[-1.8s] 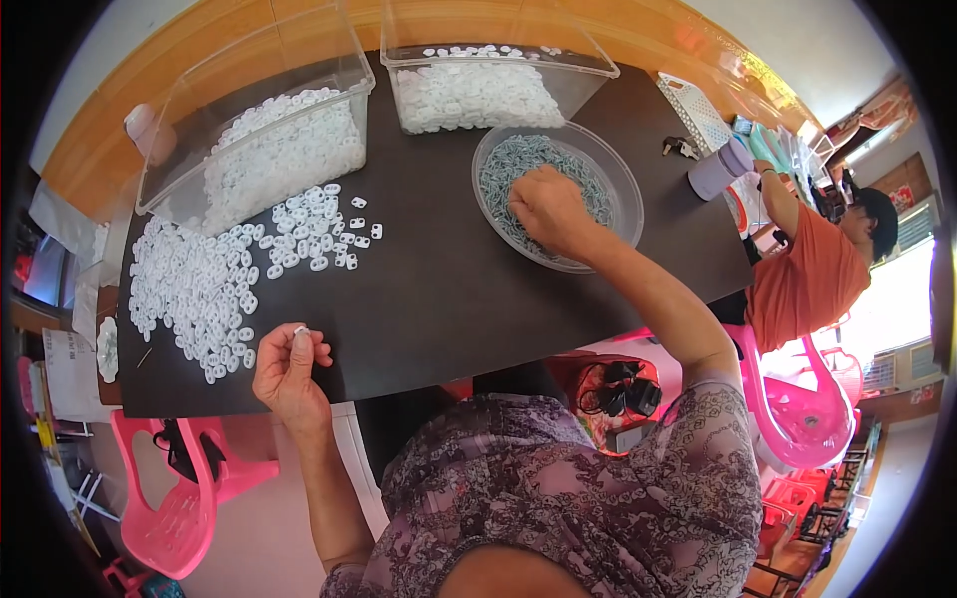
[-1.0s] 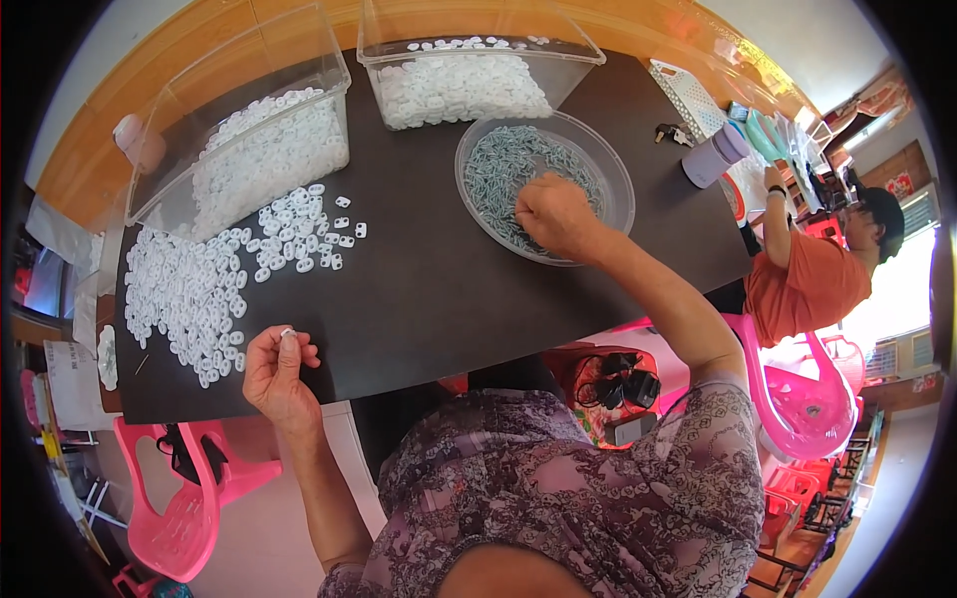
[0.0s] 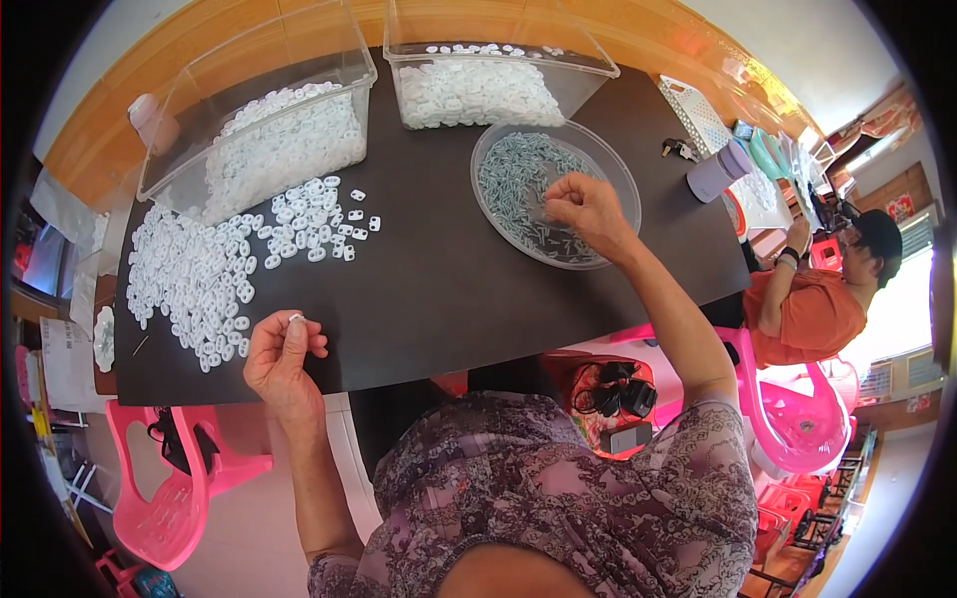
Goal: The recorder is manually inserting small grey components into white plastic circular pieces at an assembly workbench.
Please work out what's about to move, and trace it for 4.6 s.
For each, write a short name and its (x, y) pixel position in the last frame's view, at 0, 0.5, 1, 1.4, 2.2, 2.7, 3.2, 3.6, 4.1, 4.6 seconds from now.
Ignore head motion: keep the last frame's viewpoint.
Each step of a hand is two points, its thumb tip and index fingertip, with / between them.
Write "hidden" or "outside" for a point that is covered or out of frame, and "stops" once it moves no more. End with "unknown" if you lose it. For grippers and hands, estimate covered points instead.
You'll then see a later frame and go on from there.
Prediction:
small white plastic piece: (296, 317) (312, 324) (314, 324) (316, 324) (366, 327) (361, 329) (368, 333) (365, 329) (326, 319) (320, 324)
small grey pin: hidden hidden hidden hidden (379, 325) (375, 329) (361, 324) (350, 321) (337, 316) (330, 322)
right hand: (551, 209)/(550, 199) (562, 204)/(551, 185) (549, 210)/(548, 203) (551, 204)/(553, 205) (389, 323)/(384, 309) (386, 328)/(378, 312) (382, 333)/(376, 318) (374, 332)/(373, 320) (339, 258)/(336, 249) (329, 258)/(321, 256)

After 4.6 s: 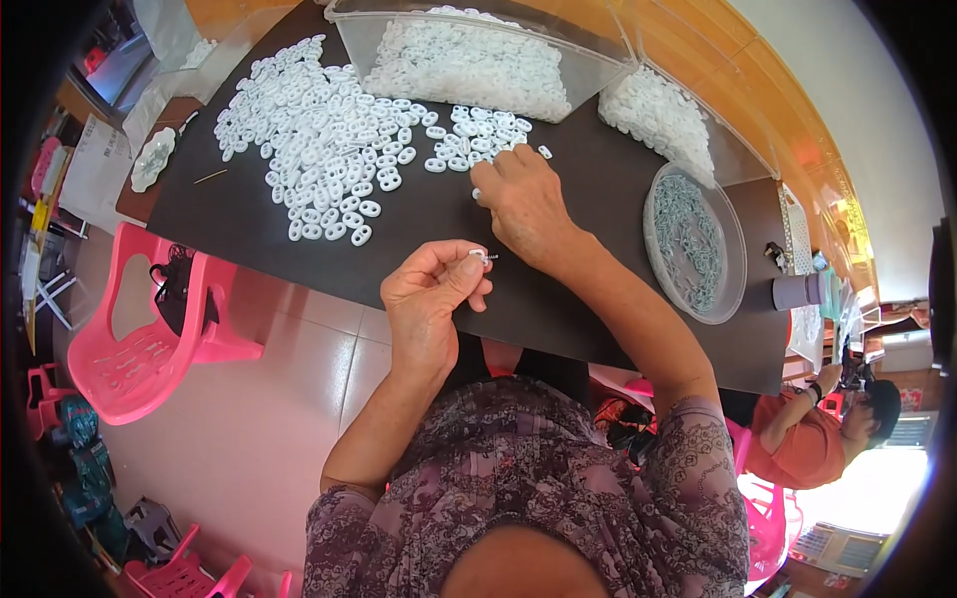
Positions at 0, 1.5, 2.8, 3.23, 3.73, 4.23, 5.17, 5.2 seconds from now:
small white plastic piece: (478, 254) (506, 277) (522, 286) (520, 289) (524, 293) (519, 299) (509, 301) (507, 301)
small grey pin: (492, 257) (514, 275) hidden hidden hidden hidden hidden hidden
white oval two-hole plastic piece: (477, 193) (523, 271) (521, 276) (520, 279) (523, 285) (518, 286) (505, 288) (504, 289)
left hand: (474, 254)/(478, 250) (513, 281)/(512, 266) (507, 281)/(512, 261) (508, 285)/(512, 260) (513, 290)/(515, 268) (499, 288)/(504, 271) (497, 300)/(494, 271) (496, 299)/(493, 271)
right hand: (493, 193)/(488, 188) (534, 272)/(525, 258) (526, 295)/(528, 264) (525, 296)/(524, 264) (525, 298)/(532, 269) (509, 308)/(528, 265) (522, 302)/(518, 277) (519, 305)/(515, 276)

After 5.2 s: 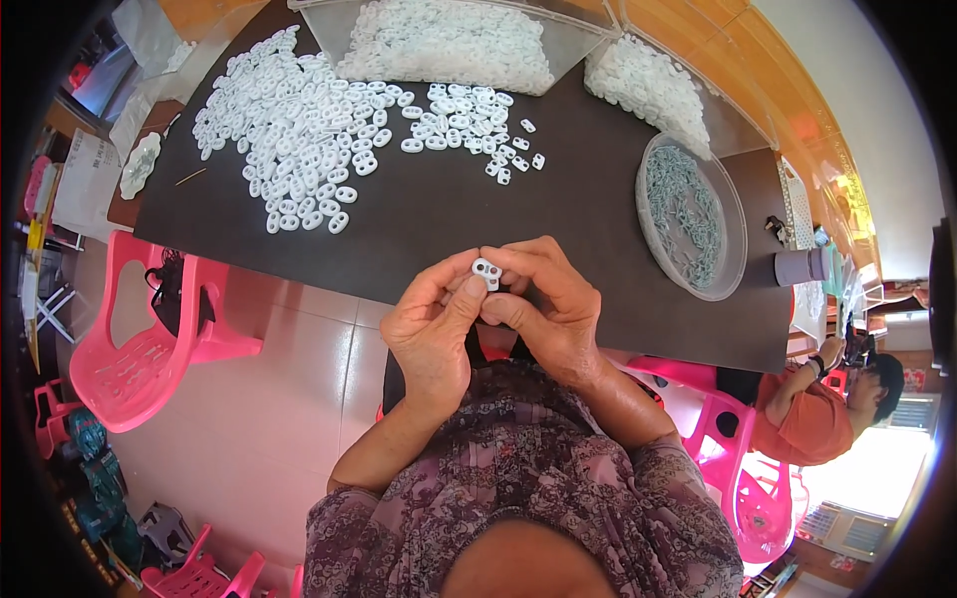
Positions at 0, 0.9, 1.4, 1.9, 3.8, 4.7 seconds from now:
left hand: (478, 280)/(474, 251) (464, 283)/(472, 261) (462, 289)/(470, 270) (462, 292)/(462, 272) (410, 163)/(421, 152) (467, 184)/(479, 168)
right hand: (504, 286)/(497, 255) (489, 294)/(487, 257) (479, 296)/(490, 258) (474, 290)/(486, 267) (734, 41)/(737, 33) (514, 183)/(513, 171)

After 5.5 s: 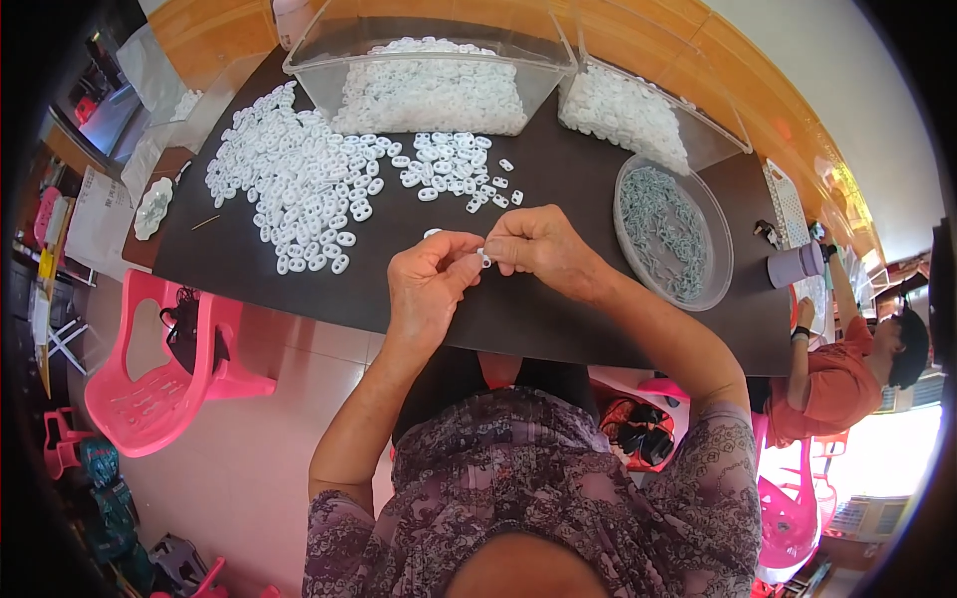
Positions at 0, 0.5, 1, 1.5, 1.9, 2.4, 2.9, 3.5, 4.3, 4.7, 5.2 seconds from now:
small white plastic piece: (483, 257) (478, 268) (490, 285) (502, 303) (502, 303) (501, 303) (501, 304) (501, 305) (506, 289) (491, 288) (491, 280)
small grey pin: hidden hidden hidden hidden hidden hidden hidden hidden (574, 271) (506, 289) hidden
left hand: (477, 257)/(482, 244) (476, 271)/(476, 258) (484, 285)/(484, 280) (496, 297)/(495, 299) (495, 297)/(493, 298) (495, 299)/(493, 299) (493, 301)/(492, 299) (494, 301)/(493, 299) (502, 291)/(504, 285) (494, 292)/(495, 284) (491, 284)/(485, 277)
right hand: (491, 246)/(495, 260) (488, 265)/(485, 267) (496, 296)/(499, 290) (663, 250)/(663, 243) (660, 258)/(660, 253) (653, 250)/(658, 249) (667, 244)/(669, 243) (656, 254)/(660, 252) (588, 276)/(587, 264) (518, 291)/(516, 268) (510, 291)/(510, 269)

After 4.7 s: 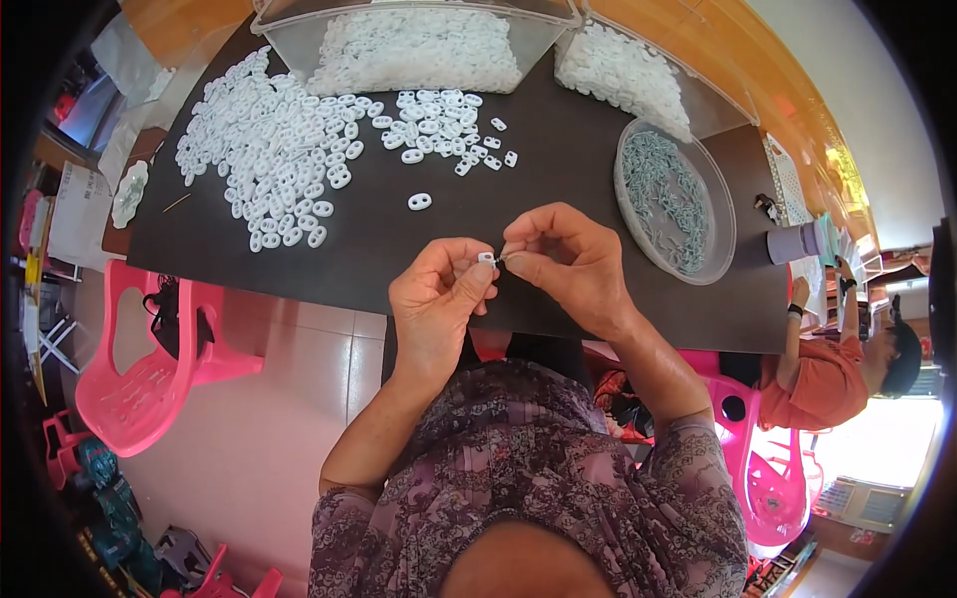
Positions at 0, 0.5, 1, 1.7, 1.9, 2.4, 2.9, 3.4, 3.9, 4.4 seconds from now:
small white plastic piece: (486, 259) (486, 249) (468, 238) (464, 234) (463, 235) (463, 238) (463, 241) (467, 253) stops
small grey pin: (501, 259) hidden hidden hidden (504, 178) (495, 205) (484, 241) (481, 253) hidden hidden
left hand: (488, 263)/(489, 253) (485, 254)/(478, 246) (471, 244)/(465, 238) (469, 240)/(463, 232) (468, 242)/(463, 232) (465, 243)/(462, 236) (463, 244)/(465, 231) (470, 254)/(473, 246) (466, 262)/(468, 254) (462, 260)/(465, 250)
right hand: (514, 261)/(512, 235) (506, 261)/(505, 236) (489, 262)/(489, 237) (506, 174)/(511, 155) (522, 175)/(521, 157) (507, 177)/(512, 177) (494, 243)/(496, 231) (490, 256)/(486, 241) (481, 261)/(479, 244) (477, 259)/(474, 239)

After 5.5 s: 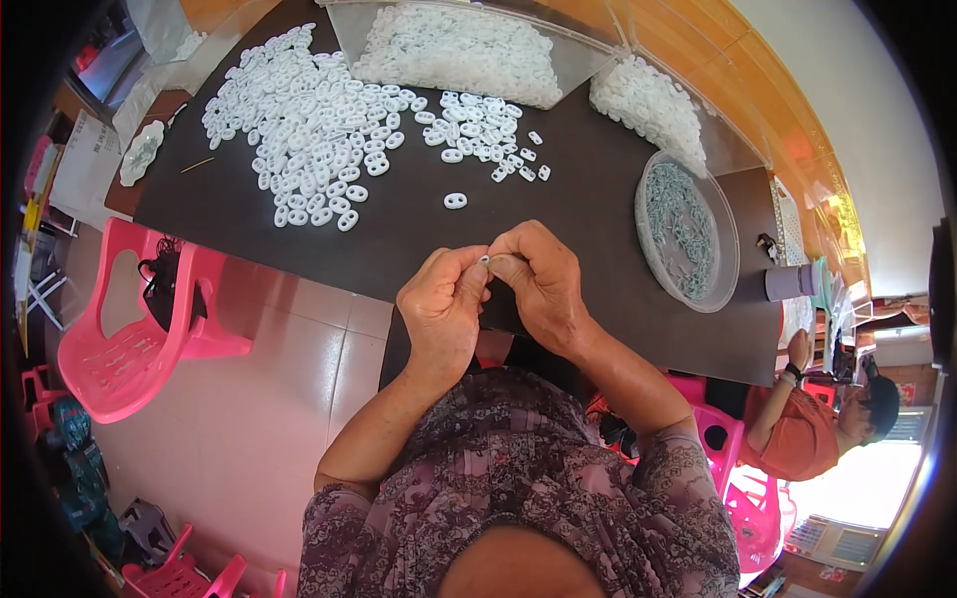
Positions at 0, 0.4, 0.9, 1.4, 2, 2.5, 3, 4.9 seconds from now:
white oval two-hole plastic piece: (455, 200) (455, 200) (469, 211) (493, 236) (493, 246) stops
small white plastic piece: (484, 259) (456, 244) (447, 238) (470, 248) (467, 244) (470, 245) (474, 251) hidden
left hand: (485, 266)/(490, 254) (455, 249)/(460, 236) (444, 241)/(448, 228) (469, 252)/(470, 234) (467, 249)/(468, 232) (469, 249)/(471, 234) (473, 254)/(479, 239) unknown
right hand: (500, 257)/(501, 257) (501, 209)/(491, 195) (476, 214)/(477, 201) (505, 234)/(499, 219) (508, 240)/(496, 225) (502, 247)/(487, 240) (502, 240)/(490, 229) (501, 240)/(492, 232)

